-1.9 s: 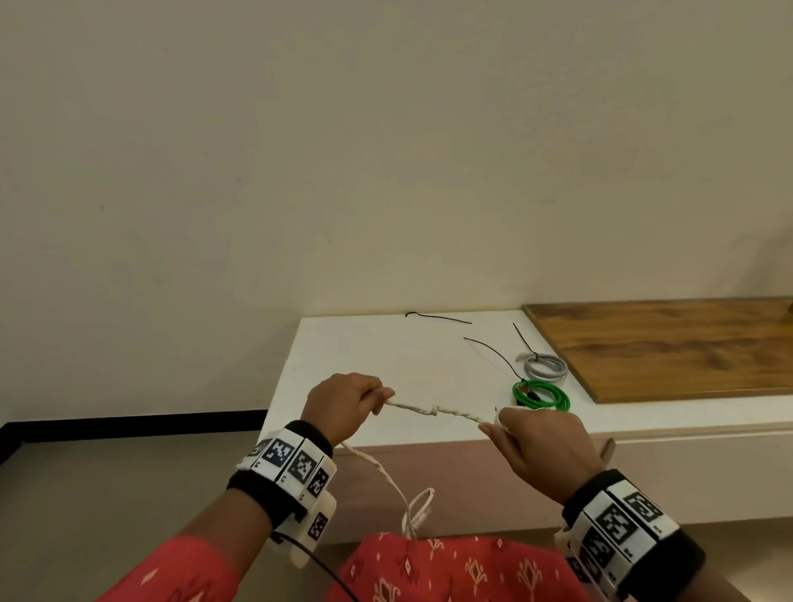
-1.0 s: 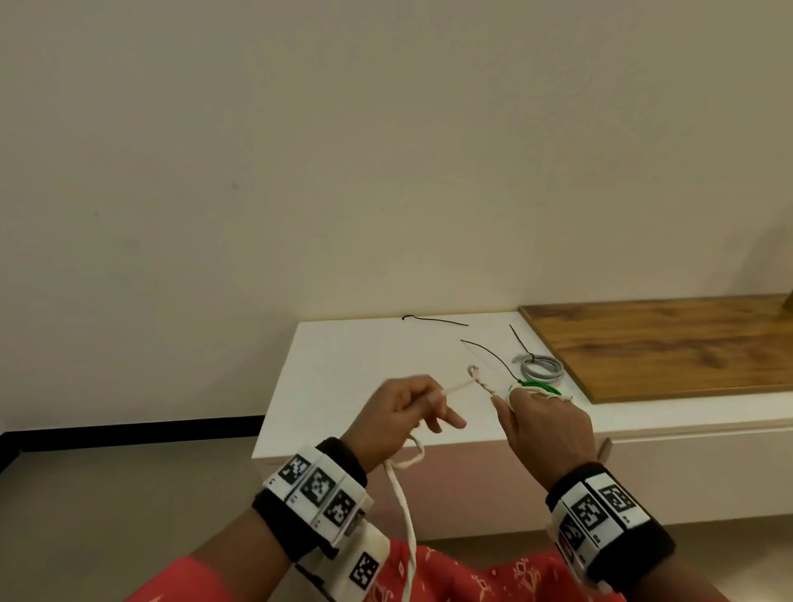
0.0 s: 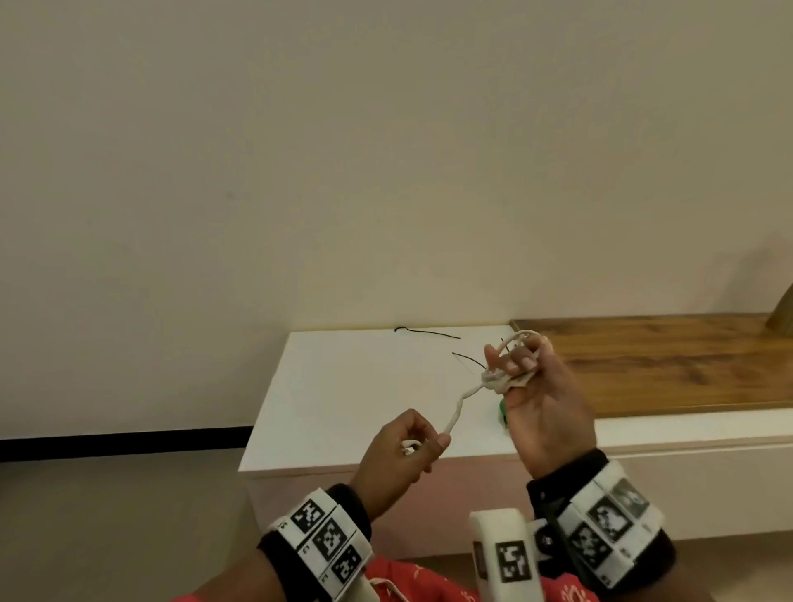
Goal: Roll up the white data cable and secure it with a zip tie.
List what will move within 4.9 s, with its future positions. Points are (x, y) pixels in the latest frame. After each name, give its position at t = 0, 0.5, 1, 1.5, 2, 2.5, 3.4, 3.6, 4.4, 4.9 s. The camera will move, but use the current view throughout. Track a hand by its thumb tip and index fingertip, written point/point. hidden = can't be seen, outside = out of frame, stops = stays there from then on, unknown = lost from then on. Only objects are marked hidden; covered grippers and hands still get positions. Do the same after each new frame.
white data cable: (501, 375) (504, 363) (472, 399) (481, 451) (531, 382) (508, 384) (514, 436) (518, 435) (514, 433) (546, 411)
left hand: (445, 433)/(432, 440) (455, 434)/(460, 437) (392, 383)/(404, 407) (396, 391)/(386, 411) (444, 501)/(460, 494) (440, 430)/(436, 429) (442, 443)/(443, 432) (441, 471)/(458, 445) (372, 383)/(377, 397) (413, 434)/(400, 444)
right hand: (542, 336)/(528, 344) (486, 372)/(471, 385) (446, 423)/(469, 433) (483, 418)/(513, 455) (575, 353)/(556, 362) (494, 395)/(496, 413) (514, 396)/(530, 434) (509, 399)/(532, 433) (534, 398)/(541, 420) (578, 385)/(559, 385)

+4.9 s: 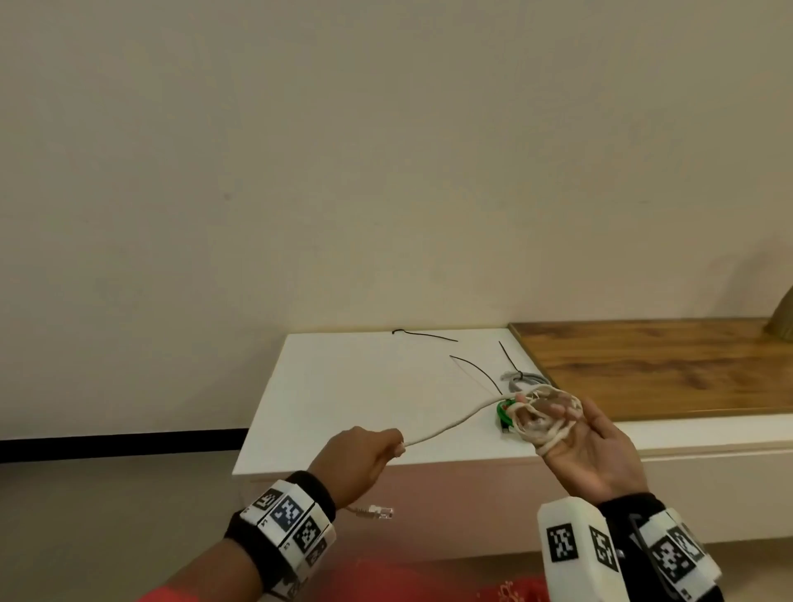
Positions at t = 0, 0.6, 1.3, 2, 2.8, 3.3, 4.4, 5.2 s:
white data cable: (543, 417) (511, 420) (517, 417) (453, 482) (448, 464) (470, 453) (453, 454) (441, 437)
left hand: (408, 439)/(395, 449) (385, 543)/(428, 505) (411, 499)/(452, 472) (438, 454)/(395, 447) (432, 450)/(444, 425) (436, 430)/(468, 434) (445, 434)/(452, 437) (426, 423)/(442, 435)
right hand: (575, 390)/(555, 390) (526, 383)/(509, 391) (533, 391)/(513, 403) (455, 430)/(435, 490) (468, 403)/(458, 445) (511, 410)/(499, 441) (471, 407)/(440, 434) (454, 420)/(436, 422)

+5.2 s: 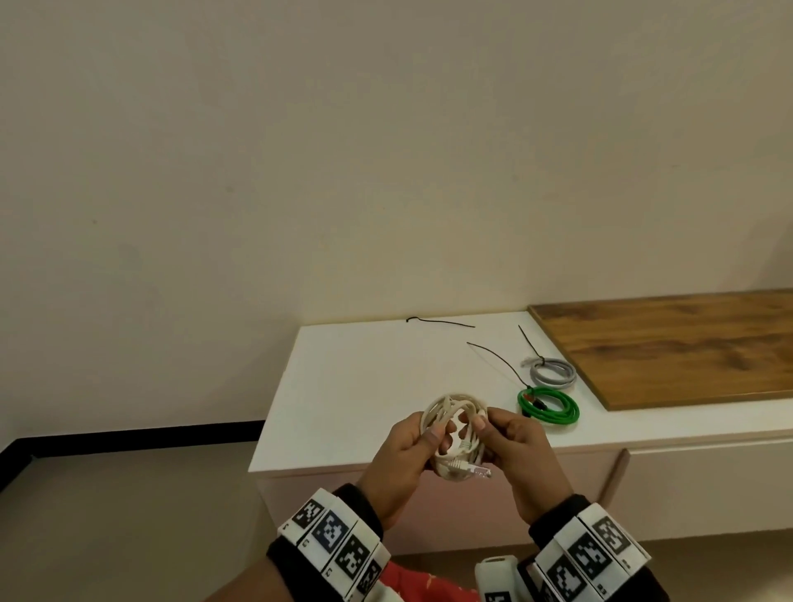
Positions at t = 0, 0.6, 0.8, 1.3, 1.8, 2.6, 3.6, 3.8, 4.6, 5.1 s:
white data cable: (456, 434) (405, 356) (394, 343) (385, 341) (388, 364) (377, 420) (390, 423) (386, 425) (383, 432) (389, 426)
black zip tie: (440, 321) (440, 321) (440, 321) (420, 318) (418, 330) (371, 404) (417, 480) (415, 481) (403, 413) (410, 460)
left hand: (440, 420)/(457, 432) (393, 345)/(404, 351) (383, 333)/(393, 337) (373, 332)/(384, 336) (376, 352)/(373, 354) (370, 410)/(355, 379) (384, 421)/(387, 413) (376, 416)/(384, 414) (386, 417)/(389, 413) (392, 420)/(394, 408)
right hand: (470, 416)/(451, 419) (451, 330)/(452, 332) (433, 314)/(432, 319) (428, 321)/(428, 323) (431, 337)/(421, 330) (383, 422)/(377, 429) (392, 443)/(379, 434) (388, 441)/(380, 441) (381, 437)/(377, 435) (403, 412)/(393, 426)

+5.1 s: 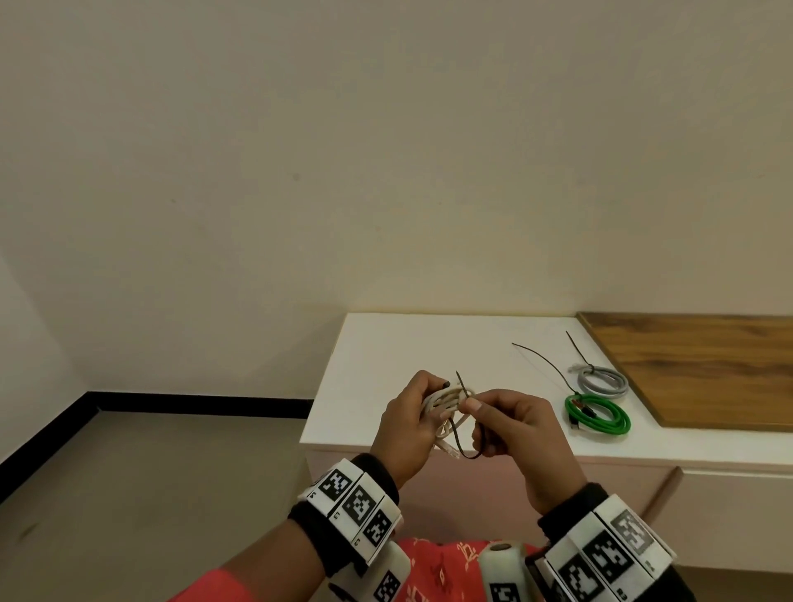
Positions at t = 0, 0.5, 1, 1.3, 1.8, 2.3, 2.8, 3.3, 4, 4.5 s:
white data cable: (447, 412) (445, 408) (448, 407) (451, 409) (454, 414) (458, 417) (461, 425) (465, 423) (474, 439) (478, 454)
black zip tie: (468, 447) (465, 441) (466, 443) (467, 443) (470, 444) (474, 449) (477, 449) (478, 448) (498, 440) (507, 395)
left hand: (452, 406)/(453, 396) (445, 405)/(454, 382) (452, 406)/(452, 388) (451, 407)/(451, 389) (458, 410)/(456, 393) (461, 414)/(459, 394) (471, 419)/(468, 409) (466, 426)/(479, 419) (469, 439)/(486, 429) (476, 452)/(489, 440)
right hand: (466, 400)/(456, 412) (466, 408)/(463, 421) (464, 409)/(462, 427) (467, 408)/(465, 425) (471, 408)/(467, 425) (475, 413)/(471, 430) (474, 406)/(470, 419) (476, 410)/(486, 397) (479, 393)/(488, 407) (526, 341)/(527, 352)

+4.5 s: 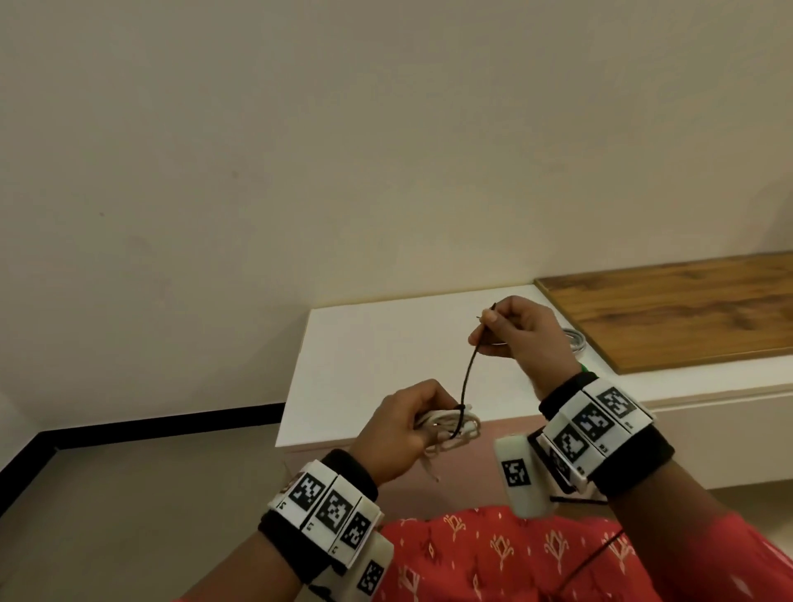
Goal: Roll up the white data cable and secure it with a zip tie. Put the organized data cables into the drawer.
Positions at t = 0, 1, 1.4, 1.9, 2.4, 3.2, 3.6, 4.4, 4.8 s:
white data cable: (449, 428) (420, 436) (451, 447) (443, 457) (439, 448) (475, 384) (474, 379) stops
black zip tie: (470, 367) (424, 360) (460, 364) (443, 357) (444, 361) (469, 345) stops
white drawer: (465, 478) (465, 478) (465, 478) (465, 478) (465, 478) (465, 478) (465, 478) (465, 478) (450, 450)
left hand: (447, 427)/(457, 413) (415, 415)/(417, 414) (460, 425)/(459, 412) (436, 422)/(440, 421) (440, 416)/(441, 428) (471, 362)/(457, 355) (457, 365)/(448, 356) (326, 473)/(280, 462) (314, 453)/(285, 449)
right hand: (483, 312)/(484, 323) (414, 385)/(425, 395) (450, 359)/(451, 369) (437, 363)/(443, 373) (437, 380)/(441, 392) (482, 364)/(482, 366) (485, 356)/(488, 364) (476, 471)/(447, 444) (468, 466)/(437, 436)

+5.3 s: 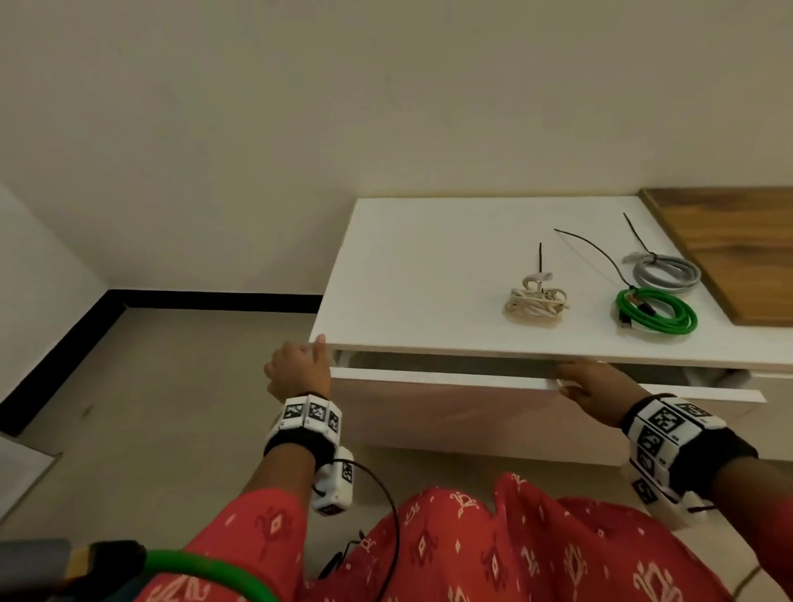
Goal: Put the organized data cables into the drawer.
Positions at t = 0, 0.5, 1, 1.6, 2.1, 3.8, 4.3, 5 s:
white data cable: (537, 300) (537, 300) (537, 300) (537, 300) (547, 305) (415, 411) (419, 419) (425, 432)
black zip tie: (540, 263) (540, 263) (540, 263) (540, 263) (549, 270) (422, 384) (430, 378) (442, 370)
coiled green cable: (657, 310) (657, 310) (657, 310) (657, 310) (646, 320) (486, 431) (463, 447) (472, 441)
white drawer: (539, 410) (525, 424) (518, 438) (538, 443) stops
left hand: (320, 337)/(311, 357) (400, 437)/(401, 428) (403, 471)/(398, 466) (522, 266)/(503, 288) (546, 297)/(524, 286) (418, 403)/(406, 402) unknown
right hand: (561, 386)/(546, 374) (603, 434)/(570, 443) (608, 486)/(587, 491) (673, 302)/(678, 300) (665, 324)/(671, 320) (494, 424)/(501, 408) (473, 440)/(486, 428) (506, 416)/(498, 396)

